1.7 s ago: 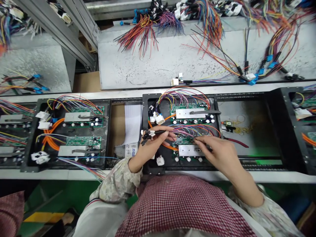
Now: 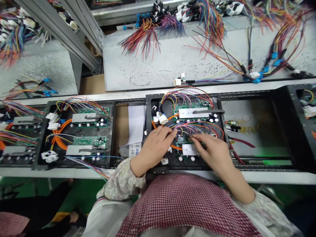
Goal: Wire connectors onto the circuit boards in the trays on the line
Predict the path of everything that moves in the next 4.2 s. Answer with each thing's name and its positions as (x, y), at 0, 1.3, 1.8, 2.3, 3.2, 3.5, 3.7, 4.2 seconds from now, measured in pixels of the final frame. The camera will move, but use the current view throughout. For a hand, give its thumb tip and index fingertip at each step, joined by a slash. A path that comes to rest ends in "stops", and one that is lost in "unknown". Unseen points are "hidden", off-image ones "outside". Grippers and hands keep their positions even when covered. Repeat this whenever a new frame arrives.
black tray with two circuit boards: (187, 132) hidden (162, 142) (150, 136) (102, 137) (104, 134) (106, 131) (106, 134)
black tray with two circuit boards: (306, 124) hidden hidden hidden outside (301, 128) (286, 130) (207, 136)
left hand: (167, 138)/(176, 131) (167, 153)/(164, 133) (185, 173)/(178, 151) (187, 171)/(186, 150) (144, 149)/(149, 135) (164, 148)/(169, 134) (172, 148)/(180, 134) (164, 150)/(183, 133)

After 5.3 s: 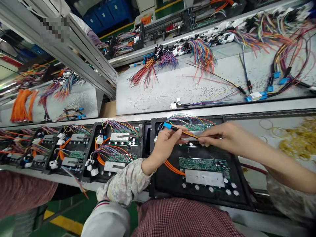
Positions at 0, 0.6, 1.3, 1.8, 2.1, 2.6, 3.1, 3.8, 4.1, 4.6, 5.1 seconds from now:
wire harness with blue connector: (174, 128) (156, 123) (157, 126) (157, 128) (157, 128) (157, 127) (157, 127) (158, 125) stops
left hand: (183, 130)/(188, 131) (167, 121)/(168, 118) (168, 124)/(168, 118) (166, 124)/(167, 119) (166, 124)/(168, 120) (167, 125)/(168, 120) (166, 125)/(168, 120) (167, 123)/(168, 121) (167, 123)/(166, 121) (167, 124)/(167, 125) (167, 125)/(166, 125)

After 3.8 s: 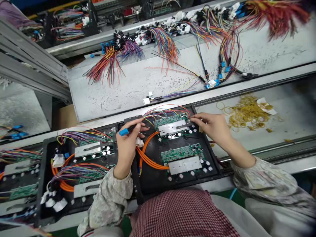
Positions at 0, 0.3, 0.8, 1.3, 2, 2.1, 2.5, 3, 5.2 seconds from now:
wire harness with blue connector: (131, 128) (130, 128) (132, 129) (131, 128) (142, 122) (142, 122) (138, 123) (139, 128) hidden
wire harness with black connectors: hidden hidden hidden hidden hidden hidden hidden (252, 52) (174, 199)
left hand: (141, 124)/(142, 121) (142, 124)/(140, 121) (141, 125)/(141, 125) (142, 125)/(141, 125) (143, 131)/(146, 124) (143, 131)/(146, 125) (144, 129)/(147, 125) (155, 151)/(160, 144) unknown
right hand: (192, 119)/(190, 119) (190, 119)/(190, 120) (199, 128)/(200, 128) (201, 131)/(201, 131) (196, 116)/(196, 114) (195, 117)/(195, 115) (230, 73)/(230, 70) (247, 58)/(251, 56) (177, 211)/(176, 196)

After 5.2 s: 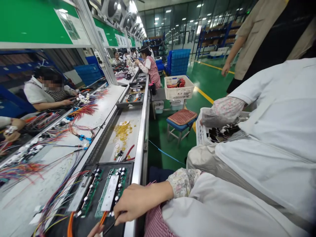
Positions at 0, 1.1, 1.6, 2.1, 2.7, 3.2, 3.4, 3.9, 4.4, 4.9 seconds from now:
wire harness with black connectors: (109, 228) (115, 224) (108, 217) outside outside outside outside outside stops
right hand: (114, 229)/(116, 223) (117, 231)/(118, 225) (110, 220)/(110, 218) (100, 225)/(105, 228) (78, 215)/(84, 219) (65, 198)/(75, 195) (72, 199)/(75, 199) (74, 201)/(76, 202) (75, 201)/(78, 201) (76, 201)/(79, 201)

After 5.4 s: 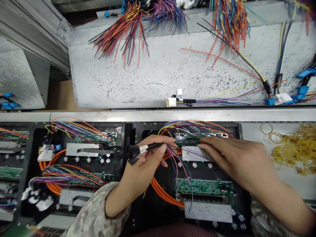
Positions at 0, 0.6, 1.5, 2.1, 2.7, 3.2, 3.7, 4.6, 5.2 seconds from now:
wire harness with black connectors: (155, 145) (155, 141) (155, 141) (154, 139) (154, 142) (155, 138) (154, 141) (153, 142) (163, 132)
left hand: (169, 145)/(175, 145) (169, 145)/(174, 141) (173, 148)/(176, 143) (172, 147)/(175, 143) (170, 146)/(173, 143) (170, 146)/(175, 143) (170, 144)/(172, 140) (168, 139)/(172, 137) (159, 151)/(175, 132)
right hand: (206, 149)/(204, 146) (196, 144)/(192, 140) (245, 152)/(240, 144) (226, 145)/(221, 140) (203, 155)/(198, 151) (191, 141)/(188, 137) (220, 156)/(217, 151) (203, 145)/(201, 145) (208, 150)/(201, 145)

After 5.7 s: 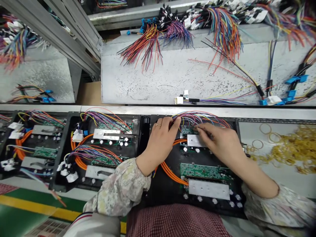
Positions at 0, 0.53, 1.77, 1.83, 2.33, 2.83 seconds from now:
left hand: (170, 131)/(179, 119) (169, 131)/(179, 120) (301, 229)/(299, 158) unknown
right hand: (199, 130)/(195, 128) (197, 132)/(194, 130) outside/(258, 218) outside/(257, 225) outside outside

